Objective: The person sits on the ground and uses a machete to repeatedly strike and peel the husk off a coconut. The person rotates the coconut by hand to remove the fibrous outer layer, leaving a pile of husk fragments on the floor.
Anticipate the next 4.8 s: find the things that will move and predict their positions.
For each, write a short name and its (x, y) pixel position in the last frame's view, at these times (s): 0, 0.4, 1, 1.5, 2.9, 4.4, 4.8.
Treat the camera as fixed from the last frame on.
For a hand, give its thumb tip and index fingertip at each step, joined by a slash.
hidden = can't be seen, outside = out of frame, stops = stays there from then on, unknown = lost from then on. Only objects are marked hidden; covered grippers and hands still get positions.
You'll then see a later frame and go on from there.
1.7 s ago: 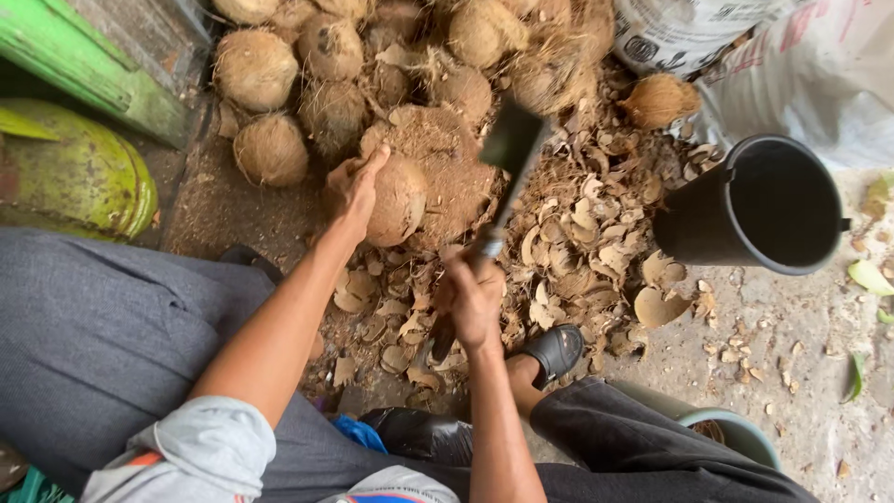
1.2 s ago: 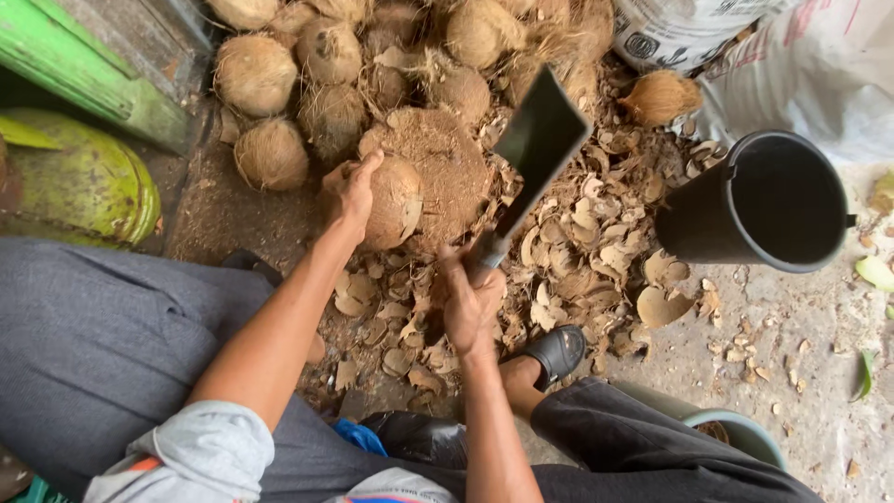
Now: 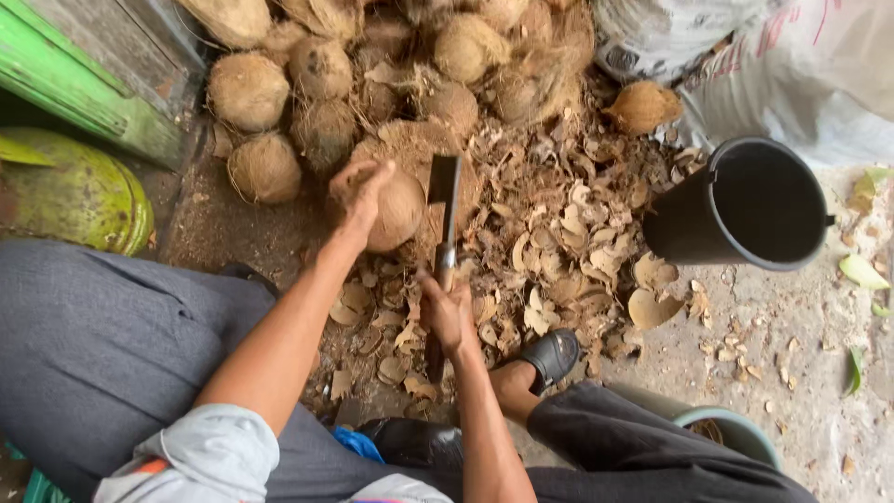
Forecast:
machete with wooden handle: (446, 251) (439, 254) (489, 241) (436, 263) (473, 253) (516, 256) (499, 248)
left hand: (396, 169)/(381, 172) (392, 167)/(382, 173) (392, 171)/(387, 178) (396, 175)/(384, 180) (380, 177)/(372, 190) (396, 174)/(388, 188) (399, 170)/(390, 186)
right hand: (423, 278)/(430, 295) (417, 282)/(421, 294) (435, 268)/(436, 292) (412, 288)/(414, 302) (431, 270)/(431, 293) (454, 268)/(455, 289) (444, 266)/(448, 291)

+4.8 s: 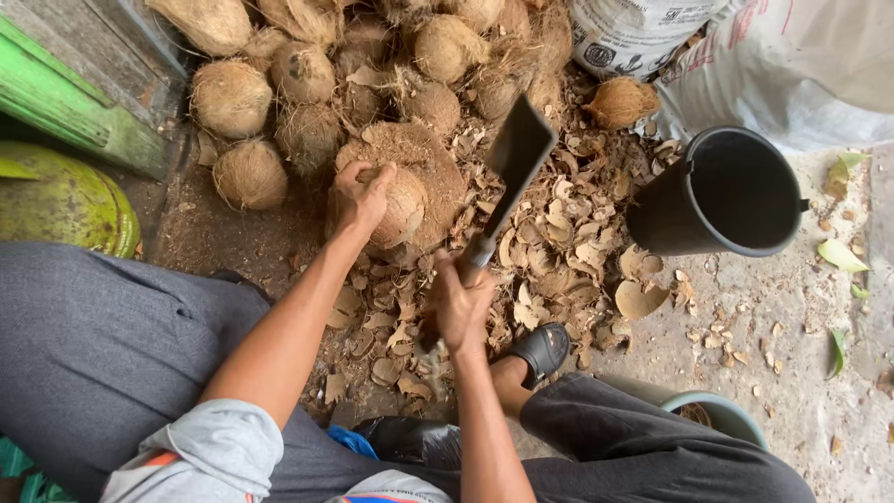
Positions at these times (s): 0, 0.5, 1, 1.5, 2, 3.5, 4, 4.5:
machete with wooden handle: (486, 239) (439, 250) (432, 252) (424, 258) (426, 258) (429, 259) (455, 244) (447, 255)
brown coconut with chipped shell: (386, 205) (388, 210) (382, 202) (363, 206) (361, 215) (374, 213) stops
left hand: (385, 168)/(377, 184) (393, 164)/(382, 180) (385, 168)/(369, 178) (375, 188)/(355, 173) (368, 172)/(357, 175) (379, 180)/(353, 161) (363, 163)/(362, 182) (372, 169)/(354, 172)
right hand: (433, 260)/(439, 284) (422, 271)/(424, 286) (410, 281)/(414, 292) (404, 289)/(409, 306) (404, 279)/(415, 298) (405, 273)/(408, 286) (420, 265)/(427, 290) (409, 274)/(414, 293)

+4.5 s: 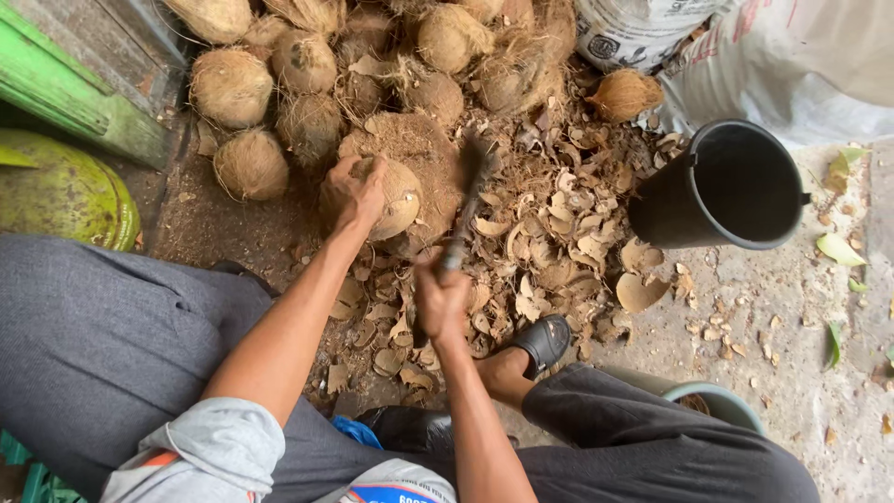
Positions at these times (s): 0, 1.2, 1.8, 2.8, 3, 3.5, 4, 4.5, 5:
machete with wooden handle: (457, 245) (431, 256) (435, 253) (479, 230) (436, 245) (439, 245) (464, 230) (455, 247) (436, 247)
left hand: (381, 158)/(362, 162) (418, 182)/(377, 162) (367, 156)/(352, 158) (374, 165)/(360, 160) (375, 159)/(368, 164) (374, 160)/(363, 162) (376, 168)/(362, 163) (374, 164)/(360, 165) (372, 175)/(351, 163)
right hand: (419, 263)/(424, 282) (410, 275)/(412, 291) (416, 269)/(421, 282) (433, 252)/(437, 272) (408, 259)/(417, 278) (413, 265)/(419, 282) (420, 255)/(421, 272) (419, 256)/(416, 276) (417, 271)/(419, 276)

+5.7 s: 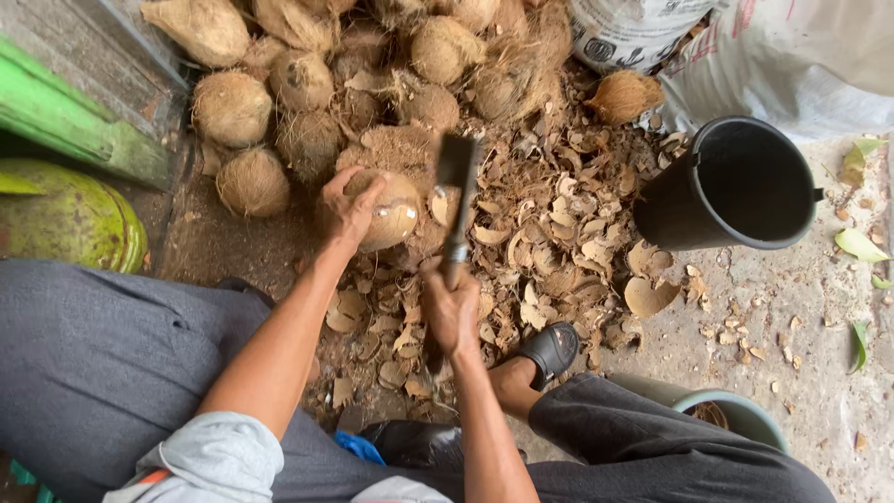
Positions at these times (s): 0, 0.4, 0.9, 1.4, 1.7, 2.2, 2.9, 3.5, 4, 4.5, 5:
machete with wooden handle: (457, 246) (450, 250) (469, 233) (451, 265) (442, 251) (451, 249) (461, 248) (497, 242) (479, 249) (456, 254) (431, 257)
brown coconut with chipped shell: (379, 210) (377, 210) (383, 207) (385, 215) (383, 203) (380, 201) (404, 190) (408, 201) (407, 196) (411, 193) (379, 199)
left hand: (383, 169)/(365, 162) (385, 168)/(369, 167) (383, 181)/(370, 179) (387, 173)/(375, 175) (379, 183)/(367, 178) (385, 167)/(374, 173) (429, 159)/(406, 167) (420, 163)/(404, 176) (421, 158)/(403, 176) (422, 153)/(404, 168) (370, 165)/(363, 168)
right hand: (432, 262)/(438, 287) (426, 267)/(428, 285) (434, 264)/(438, 293) (430, 276)/(432, 283) (422, 286)/(423, 302) (429, 272)/(436, 291) (443, 267)/(450, 280) (453, 256)/(452, 278) (443, 264)/(446, 277) (435, 270)/(440, 279) (415, 285)/(419, 299)

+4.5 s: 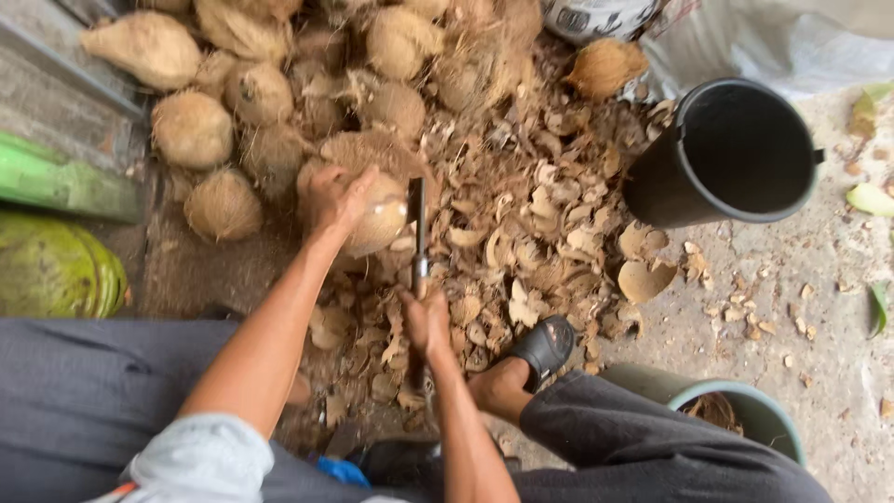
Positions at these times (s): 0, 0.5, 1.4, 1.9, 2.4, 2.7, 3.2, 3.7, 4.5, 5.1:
machete with wooden handle: (420, 268) (395, 274) (449, 253) (400, 276) (403, 264) (404, 278) (406, 265) (385, 273) (400, 274) (437, 270)
brown coconut with chipped shell: (367, 212) (334, 222) (342, 222) (338, 228) (335, 231) (341, 223) (336, 223) (320, 232) (336, 230) (343, 228)
left hand: (373, 170)/(357, 188) (317, 190)/(316, 193) (333, 188)/(317, 192) (334, 193)/(315, 191) (337, 193)/(310, 185) (339, 193)/(307, 182) (319, 198)/(309, 189) (307, 201)/(303, 208) (322, 188)/(316, 201) (335, 189)/(329, 203)
right hand: (401, 287)/(406, 296) (381, 306)/(387, 320) (395, 286)/(402, 305) (387, 297)/(390, 313) (387, 290)/(394, 310) (384, 300)/(386, 306) (384, 301)/(392, 319) (372, 302)/(375, 310) (381, 297)/(384, 314) (388, 280)/(395, 300)

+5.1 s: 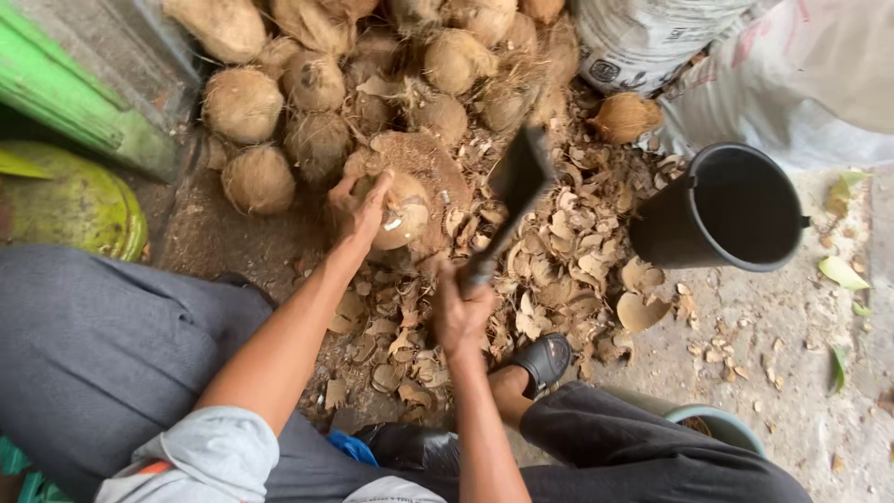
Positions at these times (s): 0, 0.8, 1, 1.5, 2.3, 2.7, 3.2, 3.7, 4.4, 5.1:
machete with wooden handle: (485, 260) (485, 263) (477, 255) (476, 261) (456, 251) (428, 268) (437, 268) (448, 261) (495, 261) (491, 243)
left hand: (390, 171)/(377, 183) (408, 178)/(390, 186) (410, 180)/(384, 177) (405, 177)/(389, 192) (388, 168)/(362, 173) (382, 164)/(356, 179) (376, 159)/(348, 182) (392, 174)/(361, 174) (394, 173)/(379, 177) (392, 171)/(375, 172)
right hand: (438, 262)/(441, 282) (441, 270)/(440, 286) (443, 270)/(445, 292) (446, 271)/(444, 288) (431, 275)/(440, 297) (428, 286)/(426, 302) (427, 284)/(427, 298) (422, 284)/(432, 303) (444, 273)/(448, 289) (439, 268)/(441, 289)

